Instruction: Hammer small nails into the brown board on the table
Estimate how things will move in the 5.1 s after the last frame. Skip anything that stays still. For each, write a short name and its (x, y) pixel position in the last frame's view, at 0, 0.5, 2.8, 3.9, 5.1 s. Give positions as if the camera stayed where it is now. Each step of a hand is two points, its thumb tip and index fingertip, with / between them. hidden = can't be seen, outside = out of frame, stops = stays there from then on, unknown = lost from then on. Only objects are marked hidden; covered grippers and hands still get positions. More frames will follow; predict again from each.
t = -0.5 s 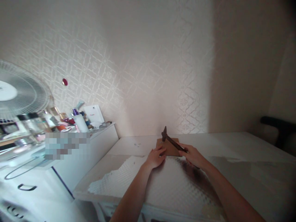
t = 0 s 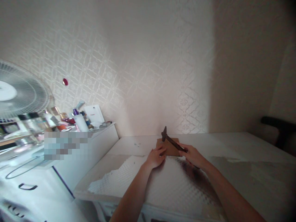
dark hammer with wooden handle: (174, 142) (174, 142) (192, 151) stops
brown board: (169, 148) (169, 148) (170, 149) (168, 150) (163, 155)
small metal nail: hidden hidden hidden (136, 141) (157, 144)
left hand: (165, 156)/(166, 149) (165, 155)/(166, 149) (162, 151)/(164, 152) (140, 143)/(140, 142) (160, 144)/(162, 144)
right hand: (180, 151)/(174, 142) (182, 150)/(178, 142) (169, 132)/(170, 123) (171, 151)/(171, 147) (165, 155)/(164, 153)

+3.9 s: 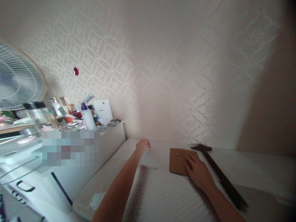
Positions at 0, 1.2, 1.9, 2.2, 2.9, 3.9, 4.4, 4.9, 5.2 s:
dark hammer with wooden handle: (217, 171) (217, 171) (217, 171) (217, 171) (217, 171) (226, 173) (233, 176) (238, 185) (224, 181)
brown board: (184, 162) (180, 171) (179, 171) (180, 172) (180, 171) (182, 167) (179, 159) stops
small metal nail: (150, 149) (186, 166) (182, 167) (182, 167) (182, 167) (191, 168) stops
left hand: (150, 148)/(150, 147) (175, 154)/(177, 154) (173, 159)/(174, 159) (172, 159)/(173, 159) (173, 158)/(173, 159) (189, 188)/(199, 178) (181, 169)/(188, 165) (190, 152)/(192, 156) (190, 154)/(189, 155)
right hand: (187, 164)/(186, 158) (182, 171)/(179, 166) (182, 170)/(179, 165) (183, 170)/(179, 165) (182, 170)/(179, 166) (211, 170)/(208, 160) (204, 166)/(207, 156) (187, 159)/(189, 146) (186, 160)/(183, 151)

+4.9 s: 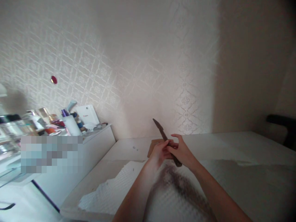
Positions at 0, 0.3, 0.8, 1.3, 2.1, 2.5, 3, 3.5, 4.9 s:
dark hammer with wooden handle: (166, 140) (164, 141) (168, 139) (173, 140) (168, 144) stops
left hand: (170, 140)/(173, 144) (170, 142)/(171, 144) (169, 145)/(171, 150) (173, 158)/(164, 150) (167, 157)/(161, 151) (167, 157)/(161, 150) (167, 157)/(160, 149) (167, 157)/(160, 149) (164, 158)/(159, 151)
right hand: (168, 146)/(170, 136) (167, 148)/(165, 141) (172, 147)/(169, 142) (174, 148)/(171, 143) (172, 154)/(167, 151) stops

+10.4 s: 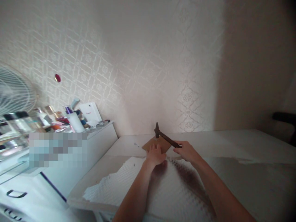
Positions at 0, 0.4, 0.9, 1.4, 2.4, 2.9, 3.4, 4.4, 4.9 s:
dark hammer with wooden handle: (169, 141) (169, 141) (170, 141) (168, 140) (167, 140) (168, 138) (179, 140) (181, 144) (184, 147)
brown board: (157, 146) (157, 146) (157, 145) (157, 145) (157, 146) (161, 146) (167, 148) (169, 151) (165, 151)
left hand: (164, 155)/(160, 148) (164, 154)/(160, 147) (165, 155)/(160, 147) (164, 155)/(161, 148) (164, 152)/(160, 147) (157, 147)/(151, 147) (164, 156)/(160, 155) (152, 146)/(153, 145) (144, 149)/(144, 146)
right hand: (176, 151)/(169, 144) (176, 151)/(169, 144) (175, 151)/(169, 143) (174, 150)/(168, 142) (170, 150)/(165, 141) (177, 149)/(172, 140) (185, 146)/(182, 143) (187, 149)/(188, 147) (167, 156)/(168, 150)

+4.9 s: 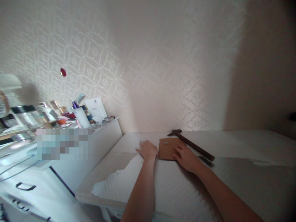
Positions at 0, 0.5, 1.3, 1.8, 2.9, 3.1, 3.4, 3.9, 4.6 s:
left hand: (150, 146)/(149, 143) (147, 146)/(148, 144) (149, 145)/(150, 145) (161, 143)/(163, 142) (162, 145)/(166, 146) (162, 145)/(166, 146) (163, 145)/(166, 146) (162, 145)/(166, 146) (162, 144)/(165, 143)
right hand: (174, 154)/(175, 148) (175, 155)/(174, 147) (201, 145)/(194, 142) (180, 150)/(177, 141) (176, 155)/(171, 148) stops

